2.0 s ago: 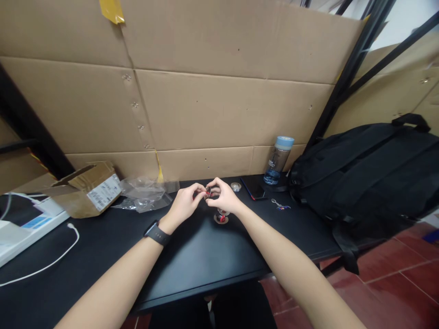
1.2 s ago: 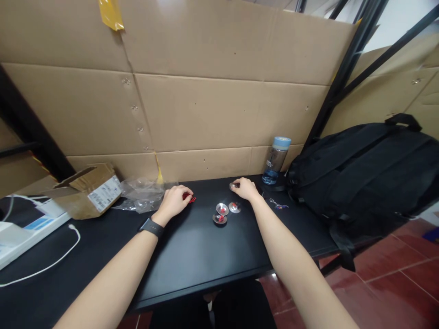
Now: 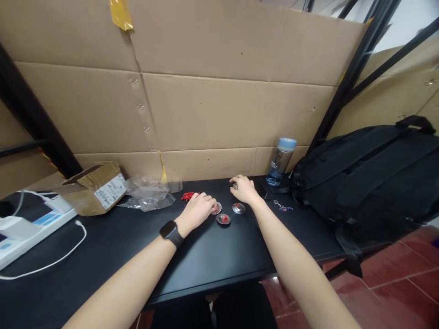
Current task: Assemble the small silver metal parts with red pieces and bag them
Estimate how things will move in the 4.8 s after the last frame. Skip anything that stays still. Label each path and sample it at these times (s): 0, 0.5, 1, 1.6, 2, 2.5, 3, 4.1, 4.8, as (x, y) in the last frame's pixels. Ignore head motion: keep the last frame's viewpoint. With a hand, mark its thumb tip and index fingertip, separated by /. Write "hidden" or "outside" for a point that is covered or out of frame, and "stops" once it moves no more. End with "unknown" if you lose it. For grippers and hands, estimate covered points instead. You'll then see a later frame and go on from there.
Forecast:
silver metal disc: (217, 207) (212, 193) (237, 184) (236, 187) (237, 186) hidden hidden hidden hidden
silver metal disc: (223, 219) (223, 219) (223, 219) (224, 220) (224, 224) (217, 199) (218, 194) hidden hidden
small red piece: hidden (212, 194) (197, 195) hidden hidden hidden hidden hidden hidden
small red piece: (225, 219) (225, 219) (225, 219) (226, 220) (226, 224) (214, 198) (208, 195) hidden hidden
small red piece: (239, 207) (239, 207) (239, 207) (239, 207) (239, 207) hidden hidden hidden (231, 200)
left hand: (216, 208)/(213, 211) (204, 195)/(208, 195) (194, 196)/(193, 198) (226, 221)/(228, 220) (228, 225)/(226, 225) (211, 198)/(211, 200) (204, 194)/(207, 194) (198, 199)/(198, 202) (206, 204)/(208, 206)
right hand: (232, 188)/(229, 183) (208, 204)/(204, 190) (235, 187)/(234, 180) (237, 187)/(237, 187) (238, 187)/(236, 187) (212, 211)/(207, 198) (219, 195)/(218, 195) (236, 205)/(232, 200) (231, 206)/(228, 204)

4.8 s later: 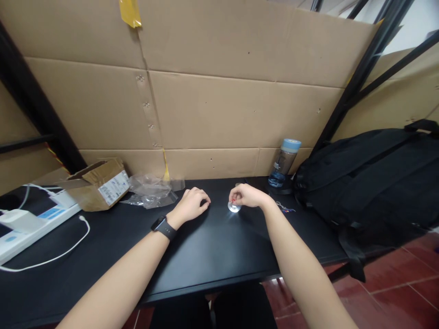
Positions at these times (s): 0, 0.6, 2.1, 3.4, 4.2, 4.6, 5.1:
silver metal disc: (234, 206) (218, 192) (243, 178) hidden hidden hidden hidden
small red piece: (234, 200) (221, 191) (201, 192) hidden hidden hidden hidden
left hand: (209, 203)/(210, 205) (212, 197)/(217, 193) (199, 195)/(199, 195) (205, 199)/(207, 200) stops
right hand: (233, 206)/(231, 204) (220, 195)/(221, 191) (242, 181)/(244, 172) (239, 193)/(239, 184) (237, 194)/(240, 182) (238, 190)/(243, 180) (239, 190)/(243, 180)

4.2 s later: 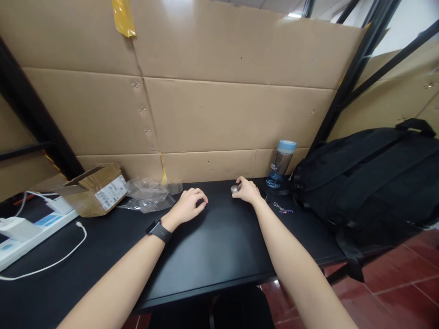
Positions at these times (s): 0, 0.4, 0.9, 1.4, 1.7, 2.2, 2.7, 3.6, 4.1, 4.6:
left hand: (205, 203)/(207, 204) (205, 203)/(206, 204) (205, 203)/(206, 204) (205, 203)/(206, 205) (205, 204)/(206, 204) (205, 204)/(206, 205) (205, 204)/(206, 205) (205, 204)/(206, 205) (201, 206)/(204, 195) (197, 202)/(198, 191)

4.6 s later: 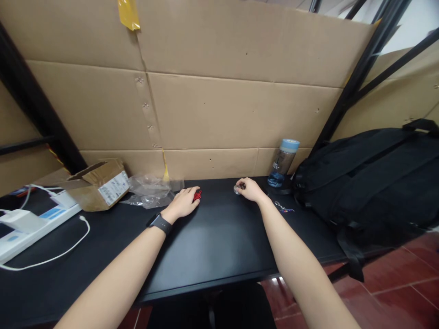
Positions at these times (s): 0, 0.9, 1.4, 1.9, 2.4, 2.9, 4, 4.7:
pile of small red pieces: (198, 196) (204, 195) (195, 195) (194, 196) (197, 195) (197, 196) (202, 196) (206, 193)
left hand: (198, 200)/(200, 188) (208, 203)/(213, 198) (185, 194)/(198, 192) (195, 202)/(190, 186) (198, 199)/(194, 191) (197, 200)/(197, 191) (202, 198)/(203, 193) (205, 195)/(205, 184)
right hand: (238, 189)/(236, 187) (237, 189)/(235, 183) (235, 189)/(233, 183) (235, 190)/(233, 183) (235, 190)/(233, 184) (235, 191)/(233, 185) (234, 193)/(233, 187) (229, 195)/(228, 189)

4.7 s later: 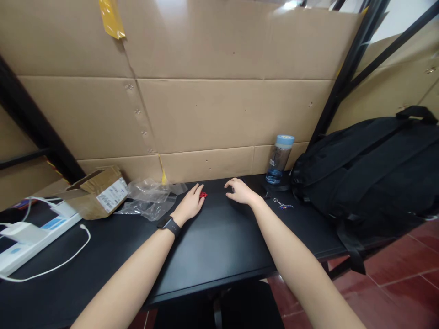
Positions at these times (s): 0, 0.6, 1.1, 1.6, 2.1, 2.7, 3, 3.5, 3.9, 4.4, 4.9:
left hand: (203, 197)/(203, 186) (202, 214)/(192, 194) (205, 226)/(193, 200) unknown
right hand: (227, 196)/(225, 189) (209, 216)/(214, 194) (213, 222)/(216, 198) (217, 231)/(215, 202) (216, 231)/(214, 203) (216, 231)/(213, 204) (216, 226)/(213, 204) (235, 191)/(233, 186) (236, 191)/(234, 187) (237, 191)/(235, 182) (237, 190)/(235, 183)

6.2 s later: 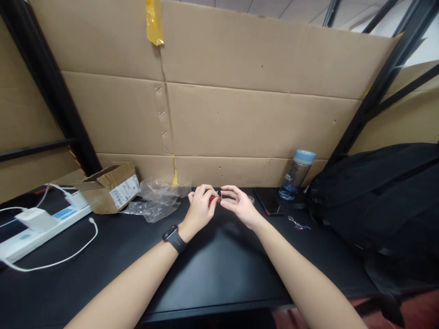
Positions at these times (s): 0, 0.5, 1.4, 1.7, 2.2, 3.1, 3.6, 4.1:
silver metal disc: (220, 195) (219, 196) (224, 210) (229, 213) (235, 223) stops
silver metal disc: hidden hidden hidden hidden hidden (247, 197) (222, 196) (218, 198)
small red piece: (217, 197) (216, 197) hidden hidden (237, 221) (237, 221) hidden hidden
left hand: (215, 198)/(217, 199) (215, 199)/(217, 199) (208, 196)/(216, 196) (213, 213)/(231, 211) (216, 213)/(222, 213) (212, 200)/(213, 203) (217, 199)/(218, 200) (215, 199)/(216, 199)
right hand: (222, 204)/(223, 190) (220, 205)/(222, 193) (227, 205)/(228, 209) (233, 206)/(233, 210) (240, 205)/(240, 200) (248, 201)/(245, 196) (222, 205)/(224, 191) (219, 206)/(222, 194)

